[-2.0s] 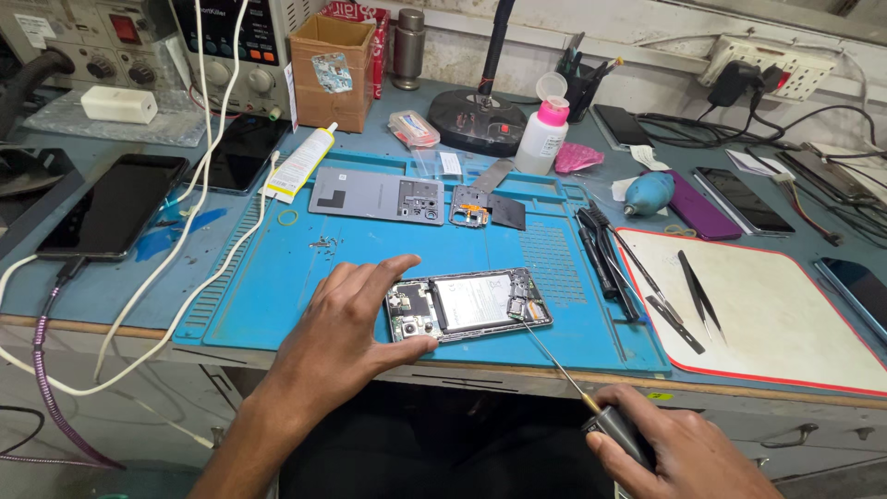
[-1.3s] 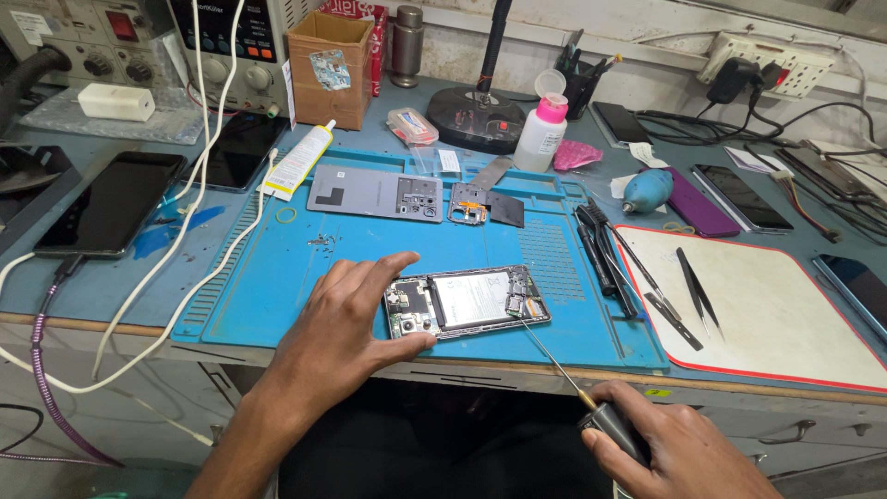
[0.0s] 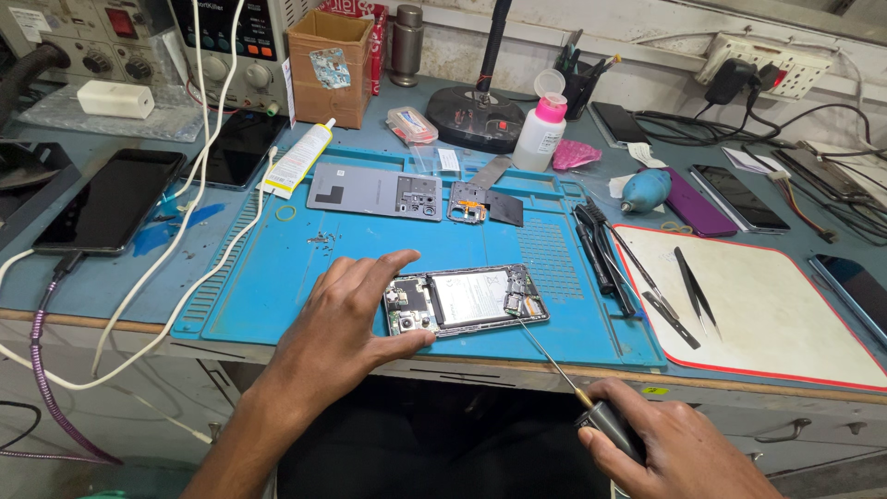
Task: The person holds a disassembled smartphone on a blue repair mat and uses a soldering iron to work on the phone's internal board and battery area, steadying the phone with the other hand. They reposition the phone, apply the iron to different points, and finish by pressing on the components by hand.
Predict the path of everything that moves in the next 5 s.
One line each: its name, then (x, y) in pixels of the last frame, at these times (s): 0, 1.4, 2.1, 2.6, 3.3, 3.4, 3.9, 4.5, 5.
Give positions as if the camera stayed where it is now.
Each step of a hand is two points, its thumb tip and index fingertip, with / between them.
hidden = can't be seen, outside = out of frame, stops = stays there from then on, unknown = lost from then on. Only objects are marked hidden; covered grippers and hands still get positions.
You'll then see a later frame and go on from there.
soldering-iron-like tool with dark handle and long metal tip: (603, 420) (590, 424) (584, 419) (576, 422) (600, 417) (598, 417) (597, 416) (584, 416) (568, 419)
left hand: (430, 340)/(410, 256) (432, 339)/(406, 253) (443, 341)/(415, 241) stops
right hand: (586, 434)/(593, 407) (572, 438)/(580, 409) (568, 434)/(574, 407) (555, 437)/(562, 406) (586, 430)/(596, 406) (583, 428)/(593, 403) (583, 430)/(594, 402) (571, 436)/(578, 401) (552, 434)/(561, 404)

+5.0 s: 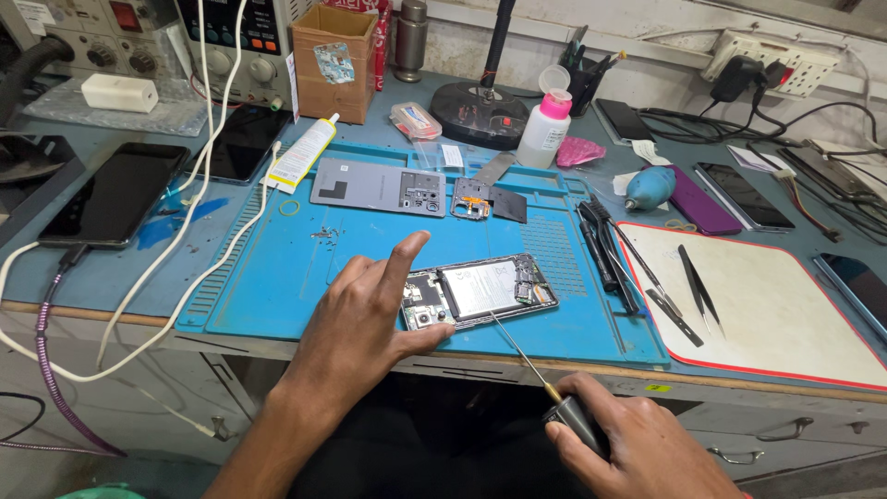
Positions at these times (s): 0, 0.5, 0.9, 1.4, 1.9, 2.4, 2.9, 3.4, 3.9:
left hand: (449, 338)/(419, 233) (447, 337)/(417, 234) (448, 336)/(418, 234) (450, 336)/(418, 232) (449, 336)/(416, 234) (454, 335)/(417, 233) (424, 346)/(419, 247) (425, 342)/(420, 256) (430, 340)/(420, 253)
right hand: (553, 431)/(562, 401) (554, 433)/(562, 406) (555, 433)/(563, 405) (552, 435)/(562, 404) (558, 434)/(565, 404) (555, 428)/(561, 399) (554, 423)/(556, 398) (546, 413)/(546, 386) (545, 411)/(545, 383)

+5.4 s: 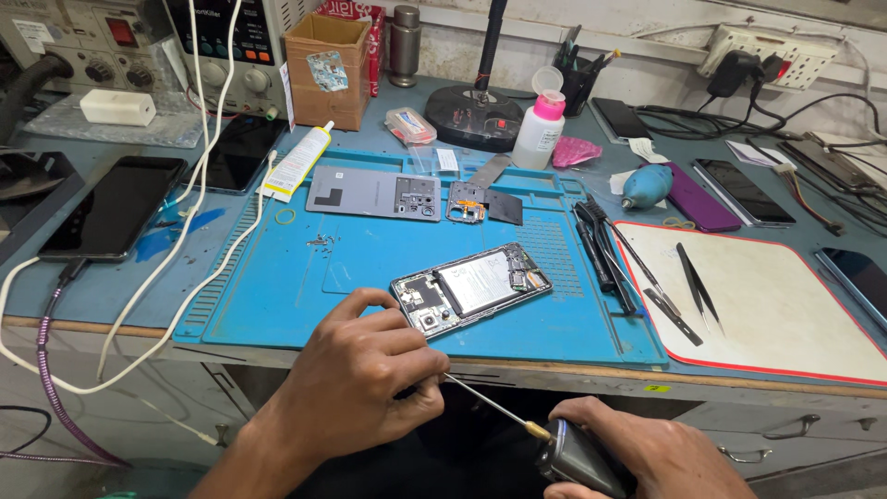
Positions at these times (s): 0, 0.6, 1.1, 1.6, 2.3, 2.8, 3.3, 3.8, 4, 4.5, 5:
left hand: (430, 384)/(431, 376) (432, 372)/(433, 363) (438, 372)/(434, 360) (441, 372)/(438, 364) (440, 364)/(436, 359) (442, 360)/(438, 358) stops
right hand: (559, 495)/(557, 419) (553, 492)/(556, 411) (553, 488)/(563, 413) (556, 487)/(564, 413) (553, 487)/(562, 414) (553, 488)/(562, 414) (556, 485)/(563, 413) (555, 482)/(561, 412) (555, 479)/(558, 412) (570, 464)/(565, 413) (570, 454)/(557, 414)

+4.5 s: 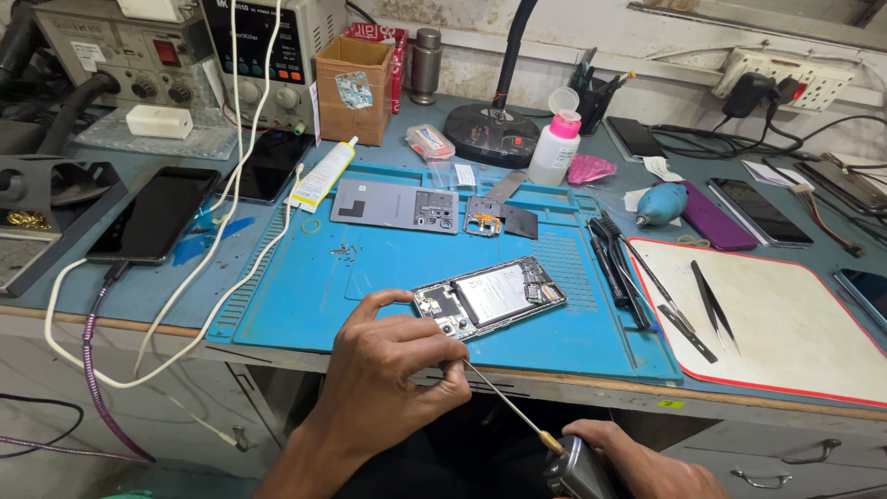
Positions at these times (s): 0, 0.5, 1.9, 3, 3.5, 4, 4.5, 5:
soldering-iron-like tool with dark handle and long metal tip: (570, 460) (567, 464) (563, 471) (521, 478) (520, 474) (497, 471) (488, 468) (485, 473)
left hand: (456, 364)/(457, 361) (456, 366)/(454, 364) (455, 370)/(456, 367) (422, 359)/(432, 344) (443, 355)/(450, 349) (417, 341)/(433, 350) (403, 336)/(422, 332) (418, 452)/(420, 440)
right hand: (582, 481)/(577, 429) (582, 472)/(569, 430) (574, 480)/(562, 435) (525, 480)/(514, 441) (524, 475)/(511, 436) (503, 471)/(499, 433) (498, 483)/(497, 437) (551, 481)/(546, 441)

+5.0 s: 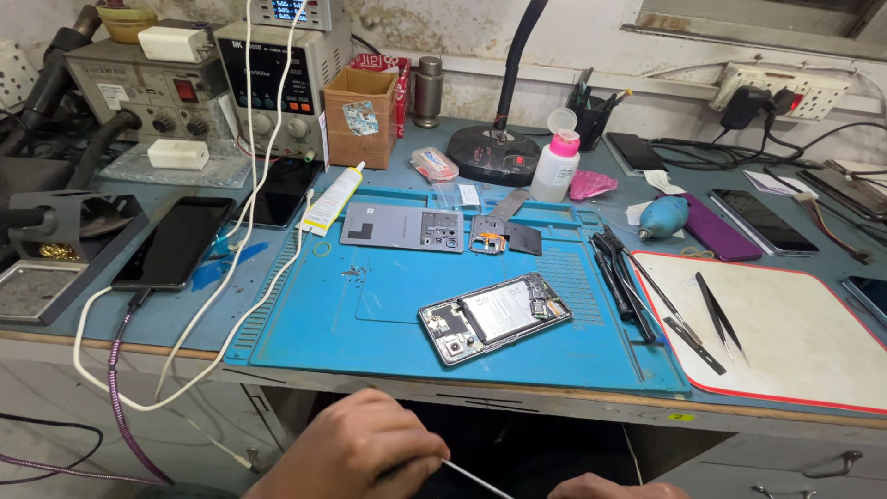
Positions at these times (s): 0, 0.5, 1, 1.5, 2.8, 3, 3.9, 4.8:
soldering-iron-like tool with dark handle and long metal tip: (499, 492) (474, 490) (490, 490) (507, 480) (616, 424) (613, 427) (597, 428) (595, 430)
left hand: (430, 470)/(432, 458) (416, 462)/(415, 463) (311, 369)/(309, 350) (235, 370)/(236, 382) (456, 373)/(430, 282) (463, 378)/(442, 282) (454, 370)/(438, 283) (456, 370)/(437, 289)
right hand: outside/(560, 458) outside/(556, 465) outside/(553, 470) outside/(553, 471) (604, 445)/(615, 414) (596, 446)/(615, 421) (583, 445)/(609, 431) (579, 448)/(600, 430)

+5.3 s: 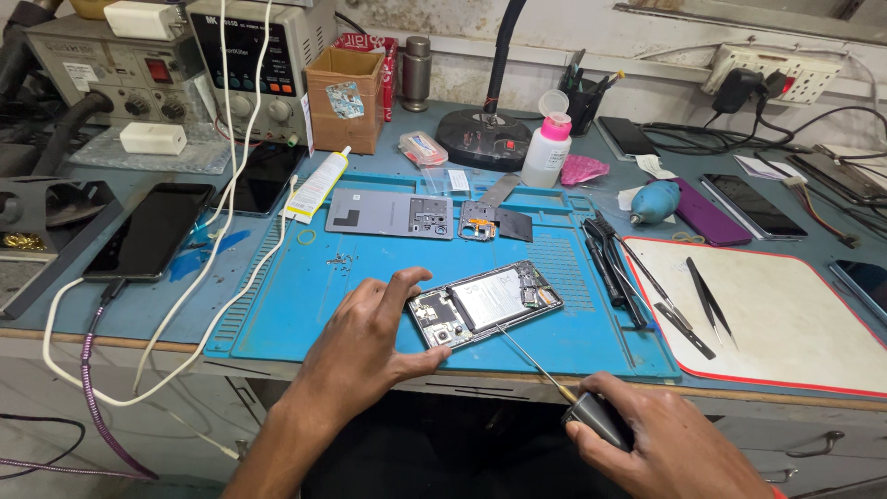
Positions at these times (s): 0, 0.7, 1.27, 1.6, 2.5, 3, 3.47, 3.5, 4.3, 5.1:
soldering-iron-like tool with dark handle and long metal tip: (590, 412) (584, 417) (576, 417) (576, 419) (581, 420) (578, 422) (575, 424) (575, 424) (562, 429) (590, 443)
left hand: (448, 358)/(423, 277) (445, 355)/(420, 275) (447, 356)/(421, 277) (448, 355)/(421, 277) (450, 355)/(427, 279) (450, 355)/(426, 278) (451, 357)/(426, 277) (451, 357)/(426, 277) (451, 355)/(426, 274) (446, 394)/(446, 381)
right hand: (573, 428)/(593, 411) (571, 434)/(587, 414) (560, 436)/(572, 407) (561, 436)/(573, 406) (565, 437)/(579, 408) (565, 443)/(577, 410) (560, 444)/(574, 411) (558, 442)/(573, 410) (541, 452)/(550, 415) (591, 487)/(574, 415)

